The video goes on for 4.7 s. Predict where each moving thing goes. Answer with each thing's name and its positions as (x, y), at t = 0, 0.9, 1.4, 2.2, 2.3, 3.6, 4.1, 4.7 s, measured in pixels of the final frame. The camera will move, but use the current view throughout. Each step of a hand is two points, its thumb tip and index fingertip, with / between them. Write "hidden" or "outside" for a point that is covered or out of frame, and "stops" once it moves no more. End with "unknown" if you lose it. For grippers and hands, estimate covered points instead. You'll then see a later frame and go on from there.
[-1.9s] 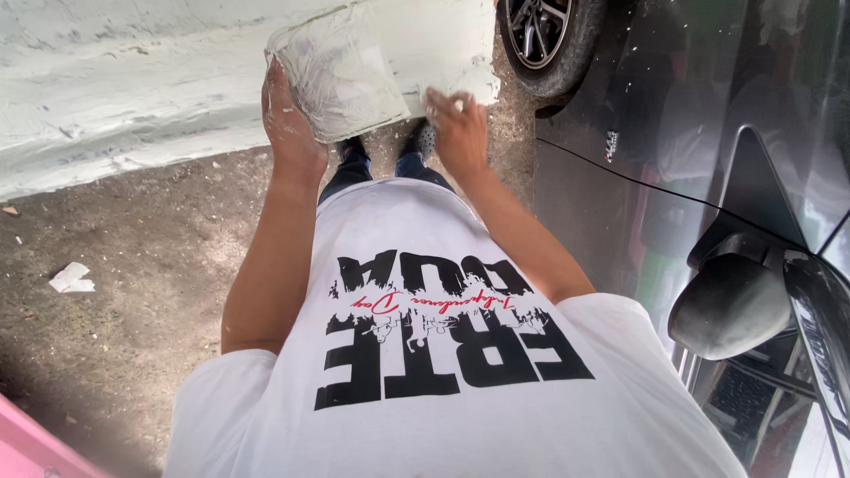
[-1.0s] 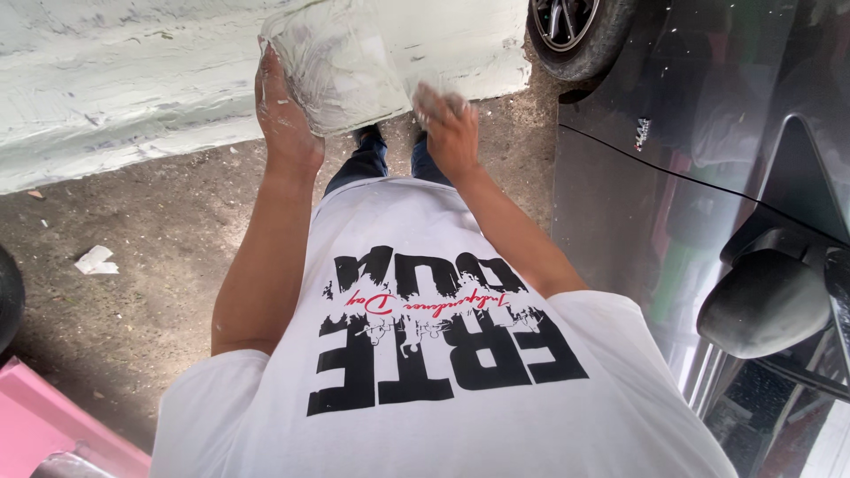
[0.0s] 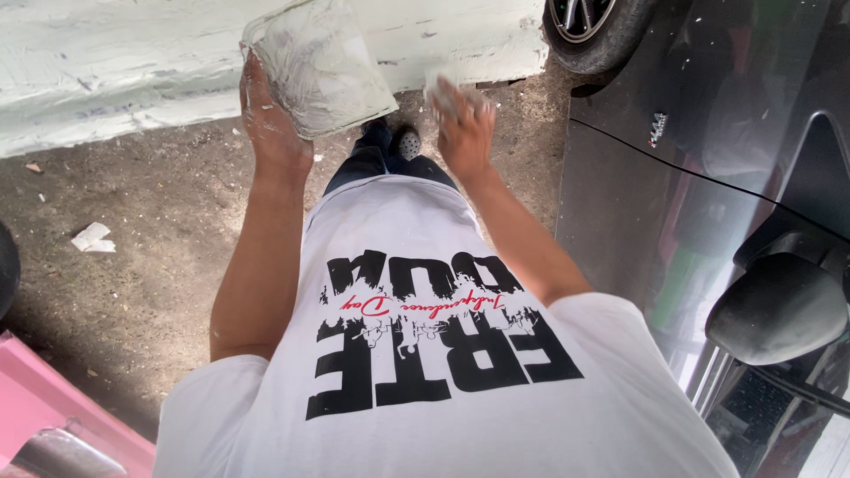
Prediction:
square putty-smeared plastic mixing tray: (320, 68) (308, 62) (317, 41) (201, 21) (194, 18) (251, 135) (233, 103) (62, 178)
small putty scraper: (438, 80) (448, 53) (441, 43) (473, 111) (478, 108) (398, 57) (301, 63) (70, 161)
left hand: (252, 56)/(274, 26) (236, 52)/(254, 22) (247, 30)/(267, 2) (123, 31)/outside (111, 30)/outside (199, 157)/(205, 129) (176, 125)/(201, 110) (23, 209)/(33, 189)
right hand: (452, 108)/(430, 91) (457, 83)/(434, 63) (450, 59)/(433, 44) (480, 134)/(462, 120) (488, 128)/(472, 116) (411, 53)/(410, 34) (305, 51)/(302, 42) (74, 153)/(68, 137)

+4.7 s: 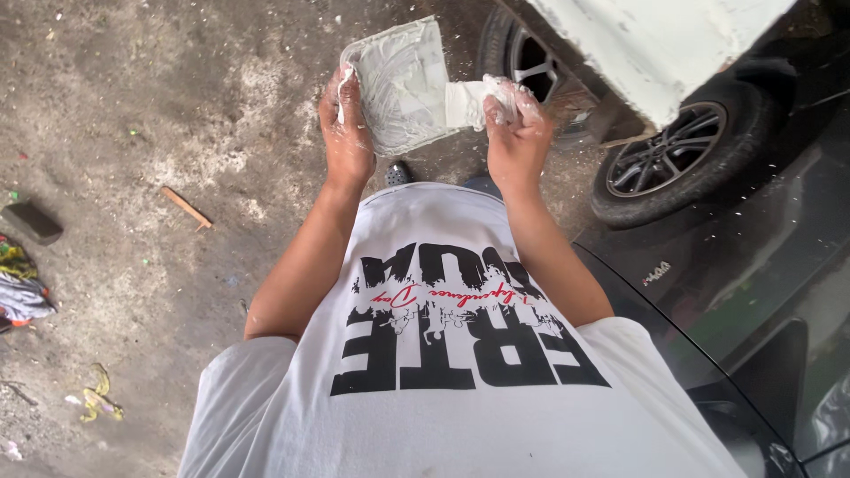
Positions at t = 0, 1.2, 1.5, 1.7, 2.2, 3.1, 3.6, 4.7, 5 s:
square putty-smeared plastic mixing tray: (400, 88) (387, 98) (406, 94) (443, 94) (498, 128) (552, 125) (541, 104) (590, 77) (581, 92)
small putty scraper: (471, 104) (406, 70) (551, 125) (609, 173) (591, 185) (624, 164) (617, 138) (717, 91) (732, 40)
left hand: (350, 85)/(349, 68) (364, 111)/(376, 126) (371, 106)/(379, 101) (408, 93)/(410, 98) (477, 113)/(461, 94) (541, 89)/(533, 75) (530, 66)/(506, 61) (579, 42)/(555, 30) (562, 81)/(548, 54)
right hand: (490, 106)/(496, 90) (418, 71)/(421, 62) (565, 133)/(568, 128) (616, 181)/(617, 179) (600, 194)/(597, 188) (636, 172)/(633, 166) (634, 144)/(630, 138) (726, 104)/(720, 90) (743, 60)/(736, 48)

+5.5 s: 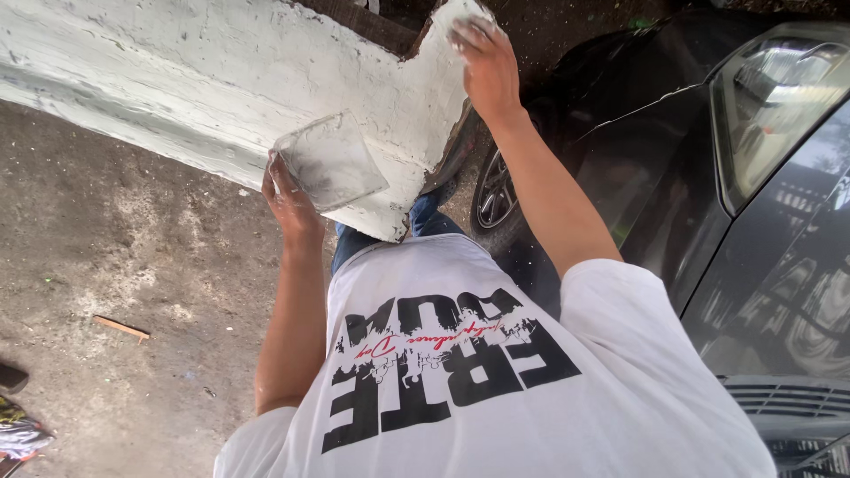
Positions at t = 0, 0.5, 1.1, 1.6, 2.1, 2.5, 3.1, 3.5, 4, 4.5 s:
square putty-smeared plastic mixing tray: (329, 162) (329, 166) (325, 168) (348, 156) (349, 159) (344, 158) (355, 155) stops
small putty scraper: (460, 27) (452, 47) (443, 70) (469, 78) (499, 33) (518, 30) (526, 60) (445, 102) (499, 46) (527, 30)
left hand: (273, 169)/(273, 155) (271, 168)/(273, 157) (269, 174)/(271, 162) (290, 156)/(293, 146) (292, 157)/(290, 146) (285, 159)/(287, 150) (300, 165)/(299, 146) (297, 160)/(298, 145) stops
right hand: (474, 49)/(456, 41) (482, 11)/(476, 9) (454, 69)/(445, 66) (482, 84)/(470, 78) (507, 51)/(492, 32) (513, 44)/(501, 29) (518, 68)/(504, 63) (458, 113)/(436, 102) (514, 61)/(496, 43) (523, 46)/(518, 31)

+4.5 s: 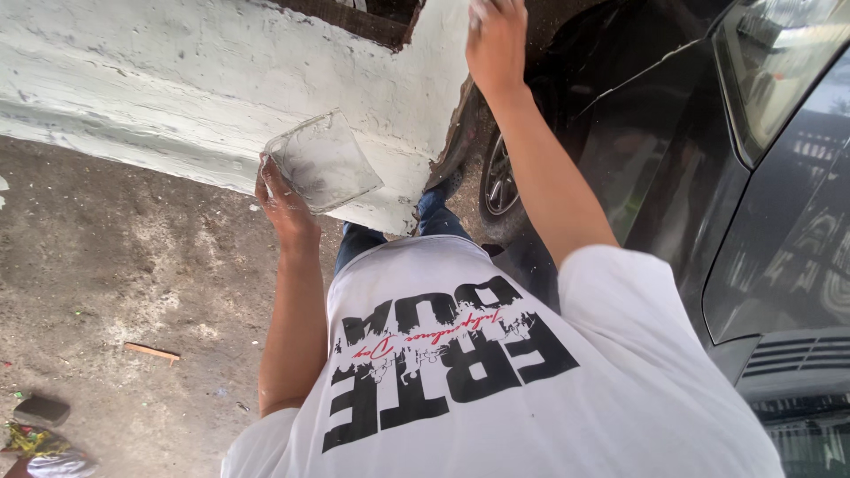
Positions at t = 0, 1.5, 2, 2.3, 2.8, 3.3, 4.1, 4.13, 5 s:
square putty-smeared plastic mixing tray: (324, 162) (337, 159) (347, 167) (343, 167) (350, 180) (355, 189) (333, 162) stops
small putty scraper: (478, 9) (425, 111) (349, 139) (365, 119) (309, 140) (303, 154) (352, 181) (350, 181) (388, 176)
left hand: (267, 168)/(266, 154) (287, 169)/(299, 158) (299, 160)/(303, 151) (293, 163)/(304, 150) (296, 165)/(308, 160) (301, 164)/(311, 159) (284, 165)/(289, 149) (285, 166)/(288, 149) (291, 175)/(299, 158)
right hand: (478, 26)/(469, 11) (436, 113)/(437, 98) (366, 130)/(348, 116) (382, 104)/(375, 86) (318, 135)/(302, 127) (314, 156)/(295, 155) (366, 173)/(361, 160) (365, 174)/(360, 160) (398, 174)/(398, 162)

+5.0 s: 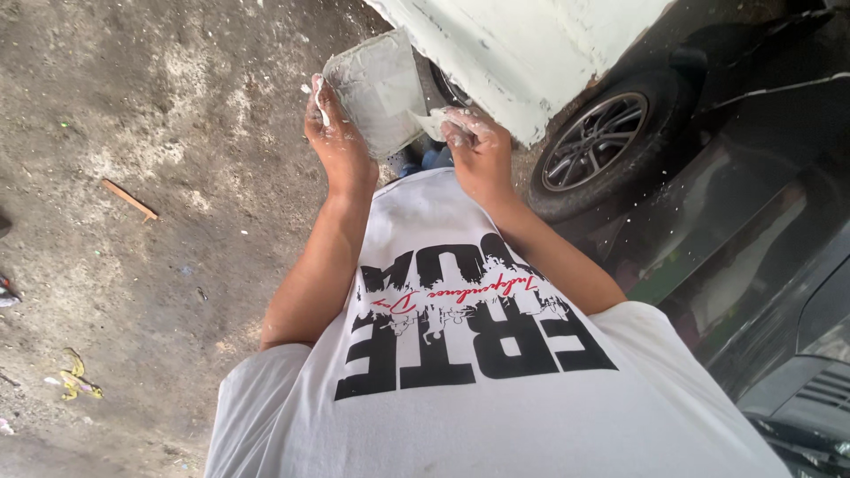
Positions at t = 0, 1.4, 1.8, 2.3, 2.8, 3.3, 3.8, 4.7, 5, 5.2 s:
square putty-smeared plastic mixing tray: (377, 93) (405, 101) (421, 89) (416, 91) (422, 81) (380, 77) (340, 88) (282, 108) (256, 109) (224, 110)
small putty scraper: (433, 123) (662, 24) (630, 57) (641, 34) (630, 7) (528, 78) (422, 86) (359, 89) (330, 79) (299, 54)
left hand: (324, 86)/(331, 70) (373, 96)/(348, 83) (381, 76)/(365, 68) (375, 80)/(360, 69) (374, 73)/(363, 60) (327, 100)/(338, 94) (292, 121)/(305, 121) (228, 134)/(246, 131) (197, 133)/(218, 125) (165, 146)/(189, 135)
right hand: (446, 125)/(448, 111) (665, 37)/(671, 26) (638, 64)/(641, 49) (647, 40)/(646, 24) (617, 18)/(617, 17) (529, 81)/(533, 68) (445, 83)/(442, 71) (367, 61)/(362, 71) (328, 37)/(318, 41) (293, 11)/(282, 9)

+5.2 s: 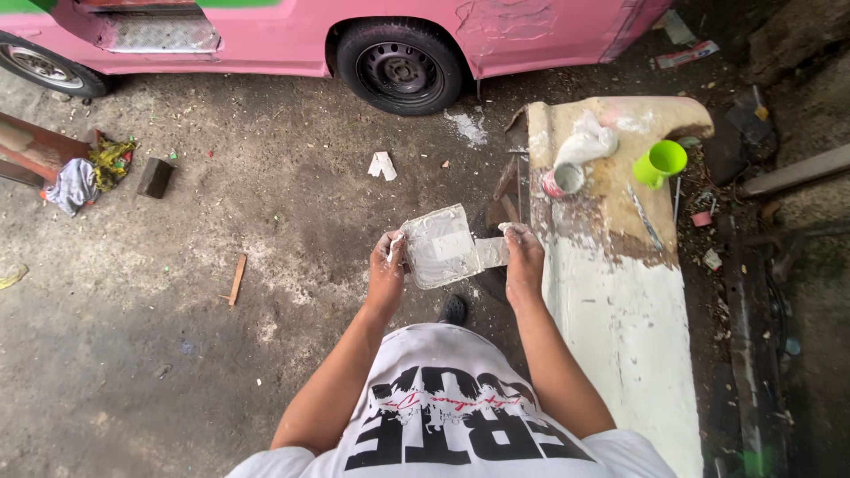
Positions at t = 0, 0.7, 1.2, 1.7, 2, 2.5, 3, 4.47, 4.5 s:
square putty-smeared plastic mixing tray: (440, 246) (411, 212) (400, 187) (463, 161) (526, 172) (565, 161) stops
small putty scraper: (494, 251) (470, 225) (449, 212) (498, 225) (548, 239) (564, 208) (564, 203) (597, 193) (603, 191)
left hand: (400, 238)/(410, 242) (373, 194)/(382, 201) (365, 154)/(374, 152) (425, 139)/(427, 142) (487, 165)/(488, 161) (532, 153)/(534, 149) (534, 145)/(538, 138) (538, 147)/(560, 141) (539, 145)/(562, 139)
right hand: (510, 234)/(504, 229) (483, 212)/(478, 209) (469, 205)/(463, 203) (519, 232)/(516, 230) (548, 257)/(556, 254) (555, 219)/(557, 221) (553, 210)/(550, 217) (576, 188)/(598, 208) (577, 188)/(600, 207)

